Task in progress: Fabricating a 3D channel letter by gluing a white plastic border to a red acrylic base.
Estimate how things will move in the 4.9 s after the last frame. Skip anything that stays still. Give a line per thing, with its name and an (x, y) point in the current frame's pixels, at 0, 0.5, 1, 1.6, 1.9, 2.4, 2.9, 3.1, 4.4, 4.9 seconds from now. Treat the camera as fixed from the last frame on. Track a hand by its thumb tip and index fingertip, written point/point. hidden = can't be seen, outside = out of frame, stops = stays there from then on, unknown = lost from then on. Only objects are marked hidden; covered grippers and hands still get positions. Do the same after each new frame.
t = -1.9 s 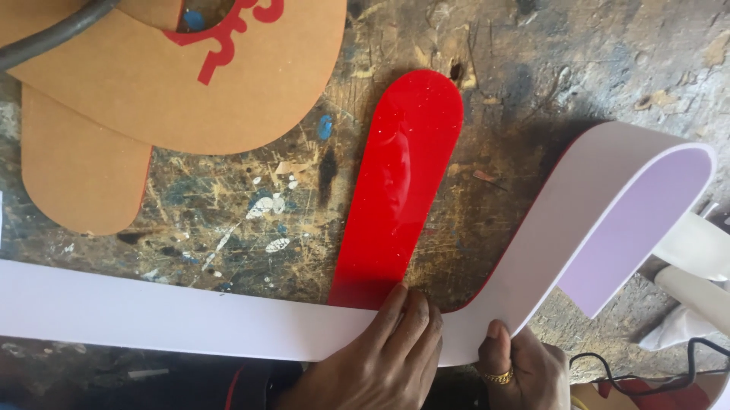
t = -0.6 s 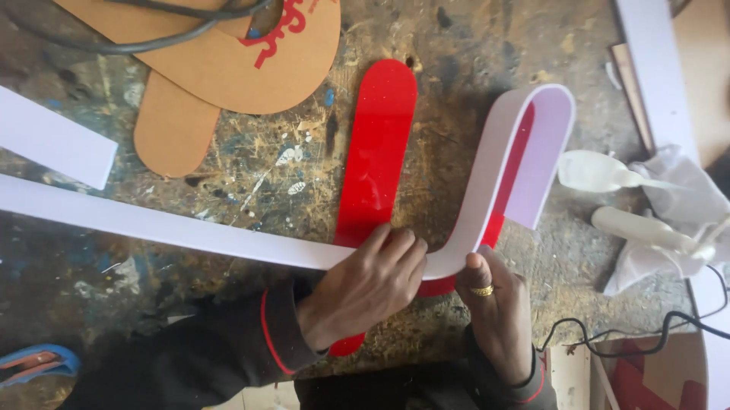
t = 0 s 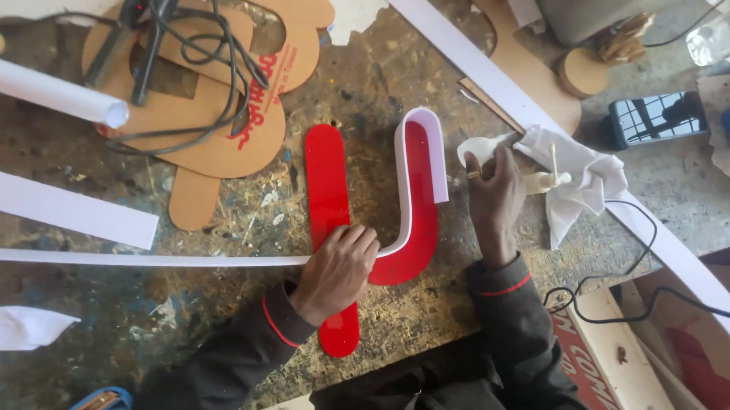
white glue bottle with pointed nozzle: (480, 151) (457, 269) (455, 262) (452, 273) (448, 277) (441, 279) (436, 279) (443, 276) (479, 191) (468, 163)
left hand: (358, 263)/(369, 250) (363, 259)/(369, 251) stops
right hand: (467, 158)/(486, 170) (443, 273)/(453, 256) (442, 261)/(454, 251) (446, 277)/(451, 271) (440, 280)/(447, 276) (435, 286)/(439, 277) (430, 285)/(436, 277) (440, 281)/(444, 274) (475, 201)/(493, 174) (537, 192)/(593, 188)

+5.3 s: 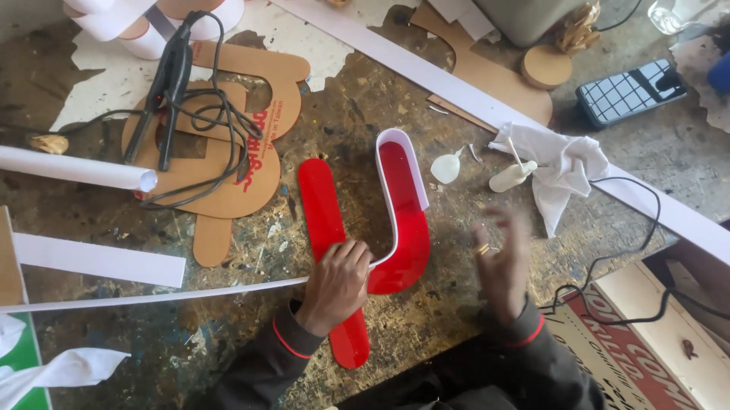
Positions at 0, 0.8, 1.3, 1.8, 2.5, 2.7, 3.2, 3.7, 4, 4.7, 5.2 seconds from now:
red acrylic letter base: (390, 277) (406, 268) (409, 266) (413, 258) (418, 252) stops
long white plastic border strip: (386, 259) (397, 254) (400, 251) (402, 245) (403, 242) (404, 245) (406, 247) (405, 246) (398, 248) stops
white glue bottle with pointed nozzle: (446, 167) (446, 167) (446, 167) (446, 167) (446, 167) (446, 167) (446, 167) (446, 167) (446, 167) (446, 167) (463, 266)
left hand: (366, 269)/(367, 262) (388, 265)/(383, 263) (385, 263)/(386, 270) (389, 256)/(390, 266) (391, 252)/(385, 249) (395, 254)/(388, 251) (392, 258)/(388, 255) (394, 259)/(386, 254) (377, 263)/(383, 270) (391, 269)/(385, 265) (381, 274)/(387, 270)
right hand: (472, 226)/(486, 208) (428, 250)/(414, 214) (388, 349)/(414, 262) (396, 337)/(412, 256) (406, 335)/(419, 261) (410, 322)/(420, 261) (414, 321)/(422, 263) (402, 330)/(419, 258) (397, 330)/(412, 253) (435, 201)/(464, 160) (453, 273)/(463, 259)

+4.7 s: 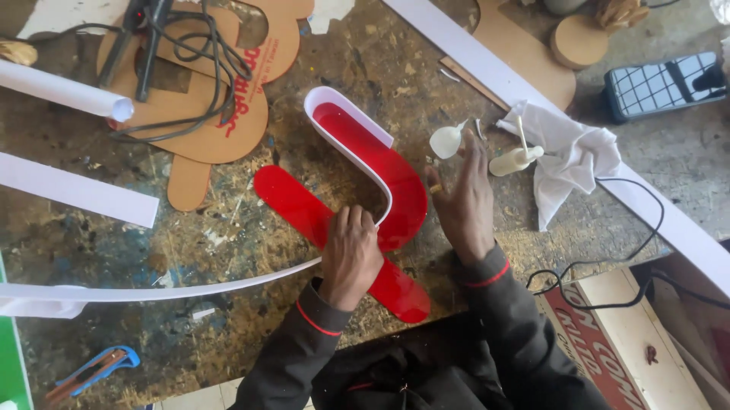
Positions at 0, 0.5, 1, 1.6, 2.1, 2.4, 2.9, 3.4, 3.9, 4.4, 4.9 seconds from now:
red acrylic letter base: (392, 233) (392, 233) (392, 233) (392, 233) (392, 233) (392, 233) (395, 234) (409, 229) (417, 203) (425, 198) (425, 198)
long white plastic border strip: (383, 216) (384, 218) (384, 217) (385, 218) (385, 218) (386, 217) (384, 217) (394, 213) (394, 206) (396, 212) (399, 221)
white glue bottle with pointed nozzle: (446, 141) (446, 242) (429, 250) (432, 249) (467, 227) (455, 167) stops
left hand: (372, 234)/(367, 229) (361, 238)/(368, 235) (361, 241)/(367, 234) (365, 243)/(367, 228) (366, 243)/(367, 228) (369, 244)/(368, 230) (363, 239)/(367, 232) (378, 237)/(378, 232) (380, 218)/(381, 228) (377, 209)/(373, 217) (370, 215)/(372, 209)
right hand: (429, 171)/(467, 130) (434, 247)/(447, 234) (416, 252)/(429, 248) (417, 247)/(429, 239) (458, 225)/(475, 216) (442, 174)/(470, 150) (375, 311)/(398, 237) (412, 300)/(412, 225) (397, 199)/(418, 231) (412, 216)/(428, 245) (420, 225)/(441, 257)

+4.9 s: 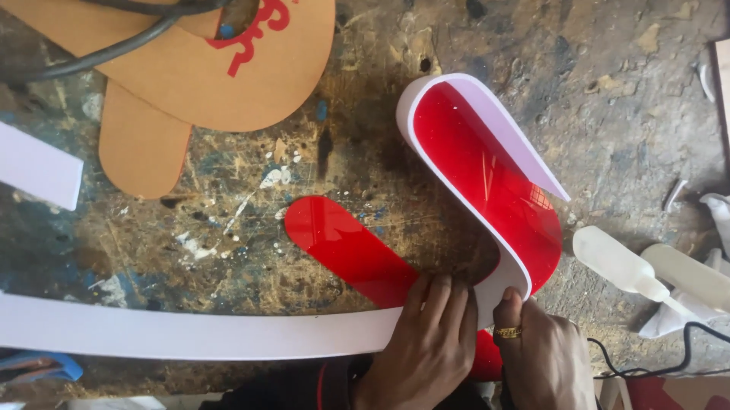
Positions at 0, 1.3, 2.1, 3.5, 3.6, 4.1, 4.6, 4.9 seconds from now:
long white plastic border strip: (490, 296) (474, 309) (475, 307) (463, 310) (463, 309) (462, 309) (462, 312) (454, 310)
left hand: (469, 312)/(467, 286) (435, 314)/(438, 285) (433, 308)/(425, 287) (439, 314)/(433, 280) (439, 316)/(434, 283) (440, 318)/(440, 286) (445, 313)/(436, 280) (429, 317)/(426, 285)
right hand: (509, 295)/(517, 339) (504, 302)/(515, 342) (506, 296)/(515, 346) (486, 302)/(472, 289) (489, 302)/(473, 290) (482, 304)/(473, 291) stops

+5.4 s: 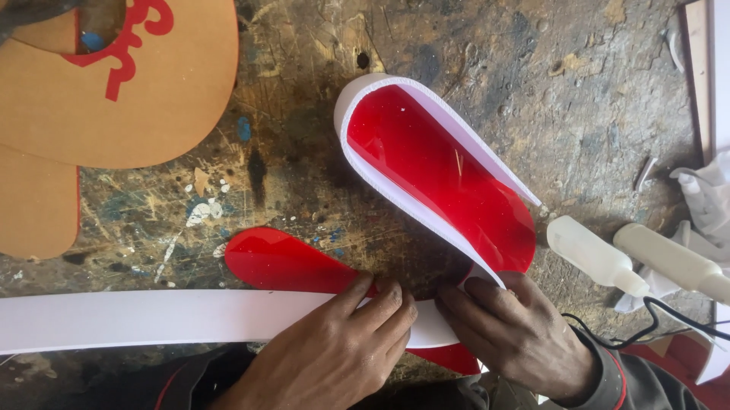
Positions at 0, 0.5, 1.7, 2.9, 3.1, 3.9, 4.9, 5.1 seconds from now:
red acrylic letter base: (504, 251) (504, 251) (504, 251) (504, 251) (500, 260) outside stops
white glue bottle with pointed nozzle: (592, 253) (592, 253) (592, 253) (592, 253) (592, 253) (495, 379) (419, 397) (418, 399)
left hand: (397, 340)/(404, 308) (398, 330)/(400, 293) (395, 329)/(404, 300) (388, 330)/(401, 298) (383, 318)/(386, 305) (374, 316)/(386, 314) (365, 307)/(393, 307) (371, 315)/(390, 313)
right hand: (461, 316)/(444, 300) (459, 315)/(444, 301) (474, 343)/(451, 312) (464, 327)/(440, 301) (458, 326)/(442, 305) outside/(464, 369) (416, 401)/outside (417, 403)/outside

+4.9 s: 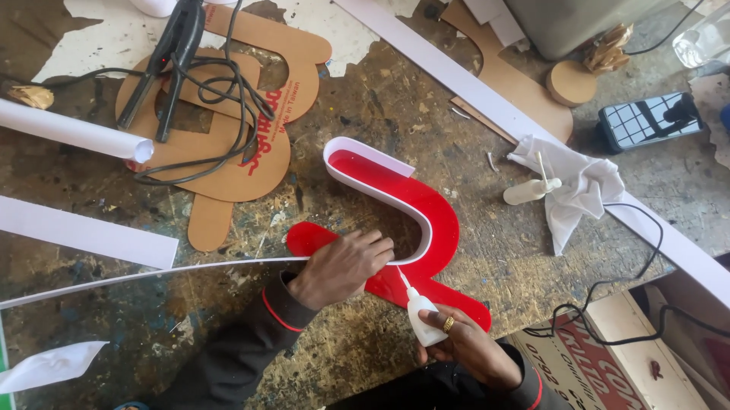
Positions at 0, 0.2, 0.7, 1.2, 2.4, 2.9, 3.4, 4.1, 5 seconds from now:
white glue bottle with pointed nozzle: (425, 318) (425, 318) (431, 317) (445, 311) (443, 311) (447, 310) (442, 310) (421, 326) (446, 161)
right hand: (420, 313)/(420, 329) (420, 313)/(420, 329) (425, 312)/(422, 327) (440, 304)/(439, 328) (438, 305)/(440, 333) (443, 304)/(429, 308) (437, 304)/(439, 325) (415, 320)/(418, 344) (452, 205)/(483, 170)

